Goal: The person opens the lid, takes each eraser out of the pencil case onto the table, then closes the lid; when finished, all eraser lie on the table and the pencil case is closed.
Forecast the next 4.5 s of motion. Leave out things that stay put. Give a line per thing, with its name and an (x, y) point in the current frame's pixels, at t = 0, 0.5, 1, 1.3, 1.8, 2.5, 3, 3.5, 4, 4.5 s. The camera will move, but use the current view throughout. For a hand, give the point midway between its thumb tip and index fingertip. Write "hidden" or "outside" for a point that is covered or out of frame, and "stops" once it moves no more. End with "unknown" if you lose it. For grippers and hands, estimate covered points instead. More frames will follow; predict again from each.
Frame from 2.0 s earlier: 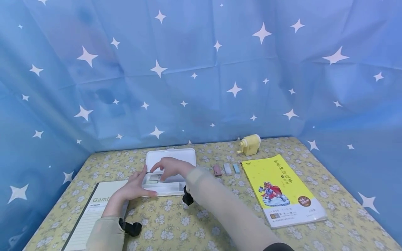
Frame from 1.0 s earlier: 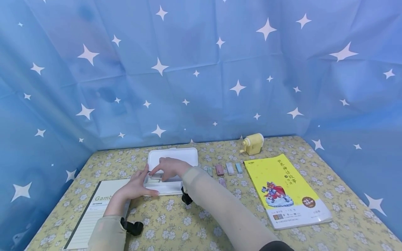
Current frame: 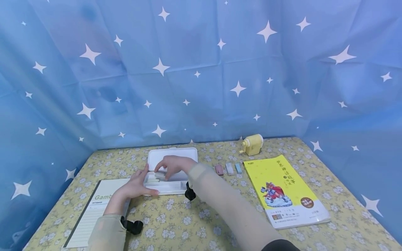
light gray eraser: (160, 175) (168, 171) (174, 171) (179, 170) (191, 167) (216, 165) (226, 168) (233, 172) (234, 176) (234, 182)
right hand: (165, 176) (172, 172) (178, 172) (182, 171) (194, 168) (217, 166) (229, 170) (236, 174) (237, 179) (237, 183)

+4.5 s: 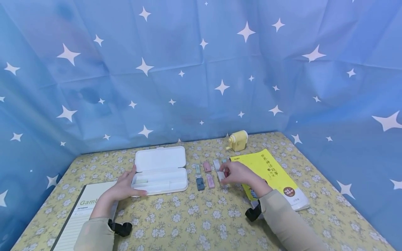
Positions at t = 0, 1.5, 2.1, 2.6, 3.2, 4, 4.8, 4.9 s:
right hand: (224, 179) (224, 181) (224, 180) (220, 172) (184, 168) (151, 173) (148, 179) (148, 179)

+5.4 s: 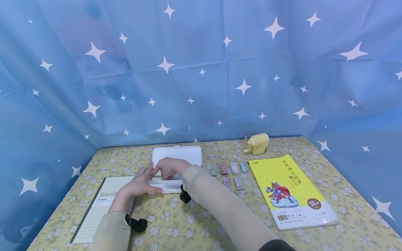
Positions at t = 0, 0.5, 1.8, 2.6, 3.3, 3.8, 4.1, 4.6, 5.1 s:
pale green eraser: (158, 178) (158, 179) (171, 173) (192, 173) (215, 175) (232, 175) (243, 175) (249, 176) (248, 180)
right hand: (163, 178) (163, 178) (174, 173) (197, 173) (219, 175) (237, 176) (248, 176) (255, 178) (254, 181)

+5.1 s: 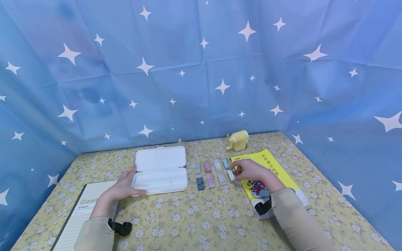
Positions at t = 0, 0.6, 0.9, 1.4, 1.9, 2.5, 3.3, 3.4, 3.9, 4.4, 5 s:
right hand: (236, 176) (236, 177) (235, 177) (236, 177) (234, 172) (203, 153) (189, 143) (188, 143) (185, 144) (185, 144) (181, 145)

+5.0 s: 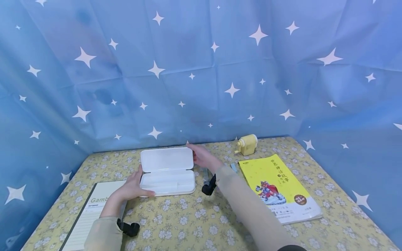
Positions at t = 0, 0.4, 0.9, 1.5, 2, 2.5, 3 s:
white pencil case: (167, 172) (167, 174) (166, 179) (166, 182) stops
right hand: (189, 148) (190, 151) (190, 160) (189, 171) (188, 178) (188, 182) (188, 183)

